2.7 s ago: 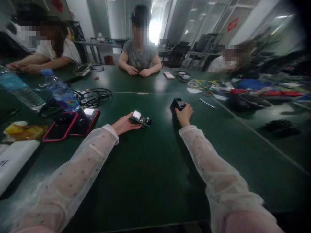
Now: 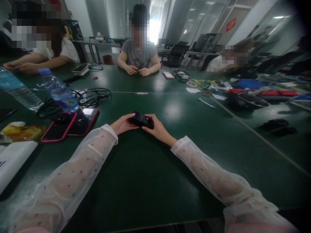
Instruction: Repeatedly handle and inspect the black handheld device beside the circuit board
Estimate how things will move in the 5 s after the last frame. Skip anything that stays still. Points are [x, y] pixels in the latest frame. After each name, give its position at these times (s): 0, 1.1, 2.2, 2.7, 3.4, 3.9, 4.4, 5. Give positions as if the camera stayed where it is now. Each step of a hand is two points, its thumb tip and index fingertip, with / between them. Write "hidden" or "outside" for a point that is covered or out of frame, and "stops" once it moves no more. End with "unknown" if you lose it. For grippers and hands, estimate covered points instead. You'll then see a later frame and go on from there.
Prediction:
smartphone in a red-pink case: [84, 122] [84, 122] [84, 122] [84, 122] [84, 120] [81, 115] [79, 115] [79, 119]
left hand: [134, 115]/[139, 114] [136, 116]/[137, 114] [130, 111]/[132, 119] [96, 118]/[86, 114] [96, 118]/[83, 112] [94, 115]/[76, 102] [93, 114]/[74, 103] [94, 116]/[74, 104]
right hand: [144, 128]/[145, 116] [144, 129]/[146, 117] [144, 128]/[144, 116] [144, 127]/[145, 114] [141, 130]/[138, 118] [100, 109]/[94, 113] [92, 108]/[86, 111] [96, 111]/[93, 113]

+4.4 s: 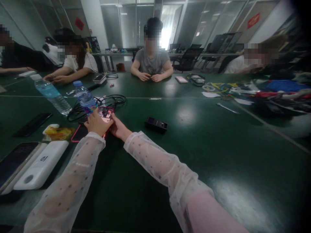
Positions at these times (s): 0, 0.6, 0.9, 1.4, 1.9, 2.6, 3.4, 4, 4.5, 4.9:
smartphone in a red-pink case: [102, 120] [102, 123] [104, 127] stops
left hand: [113, 119]/[97, 109] [113, 121]/[97, 110] [114, 124]/[100, 115] [135, 124]/[134, 118] [148, 116]/[148, 119] [151, 119]/[152, 118] [149, 118]/[152, 122] [149, 118]/[150, 120] [150, 117]/[151, 119] [152, 117]/[152, 118]
right hand: [112, 113]/[107, 116] [115, 116]/[112, 118] [123, 127]/[121, 125] [157, 136]/[158, 124] [159, 131]/[160, 120] [160, 132]/[159, 121] [160, 135]/[159, 123] [162, 132]/[159, 122] [164, 130]/[161, 121] [166, 127]/[162, 119]

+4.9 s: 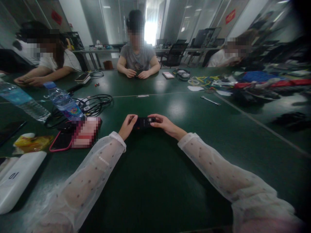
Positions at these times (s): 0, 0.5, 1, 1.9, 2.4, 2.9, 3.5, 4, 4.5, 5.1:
black handheld device casing: [144, 123] [144, 122] [143, 121] [145, 120] [145, 121] [161, 105] [165, 110] stops
right hand: [152, 125]/[149, 117] [152, 123]/[148, 116] [149, 129]/[148, 116] [147, 128]/[149, 119] [147, 127]/[148, 116] [162, 114]/[167, 102] [165, 114]/[170, 107] stops

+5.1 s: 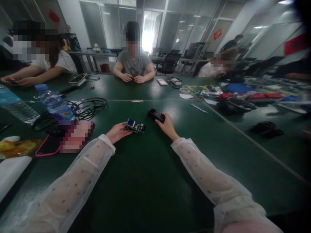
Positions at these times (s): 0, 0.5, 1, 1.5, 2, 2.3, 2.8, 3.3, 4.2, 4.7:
black handheld device casing: [156, 116] [154, 116] [140, 125] [137, 128] stops
left hand: [128, 127]/[131, 122] [128, 125]/[130, 122] [129, 126]/[130, 123] [128, 120]/[131, 122] [131, 124]/[132, 121] [130, 122]/[132, 120] [127, 121]/[133, 122] stops
right hand: [156, 121]/[160, 114] [154, 121]/[160, 114] [141, 131]/[144, 120] [139, 134]/[140, 123] [144, 124]/[142, 122] [143, 124]/[142, 123] [141, 125]/[139, 123] [142, 125]/[139, 124] [136, 133]/[138, 122] [137, 132]/[139, 122]

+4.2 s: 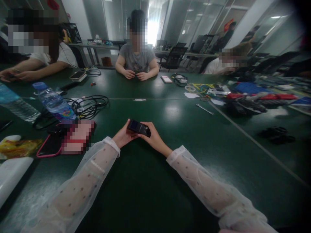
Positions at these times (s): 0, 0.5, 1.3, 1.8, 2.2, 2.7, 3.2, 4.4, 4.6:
black handheld device casing: [139, 128] [140, 128] [173, 115] [170, 117] [170, 117] [170, 116] [170, 115] [142, 128] [141, 128]
right hand: [140, 135]/[141, 124] [140, 134]/[142, 123] [172, 117]/[177, 114] [170, 120]/[174, 114] [170, 121]/[174, 114] [169, 120]/[175, 114] [169, 119]/[175, 112] [143, 134]/[144, 123] [142, 135]/[142, 123]

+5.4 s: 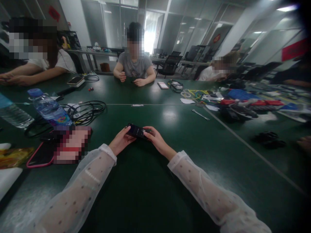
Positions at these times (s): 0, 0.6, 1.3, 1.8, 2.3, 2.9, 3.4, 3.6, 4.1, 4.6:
black handheld device casing: [138, 132] [139, 133] [138, 134] [165, 119] [165, 122] [164, 122] [141, 131] [140, 131] [138, 135] [138, 134]
right hand: [145, 133]/[144, 128] [145, 133]/[144, 130] [140, 140]/[141, 129] [165, 123]/[171, 116] [164, 124]/[169, 120] [164, 126]/[169, 120] [142, 137]/[144, 125] [141, 139]/[143, 127] [139, 143]/[140, 130] [144, 135]/[143, 129]

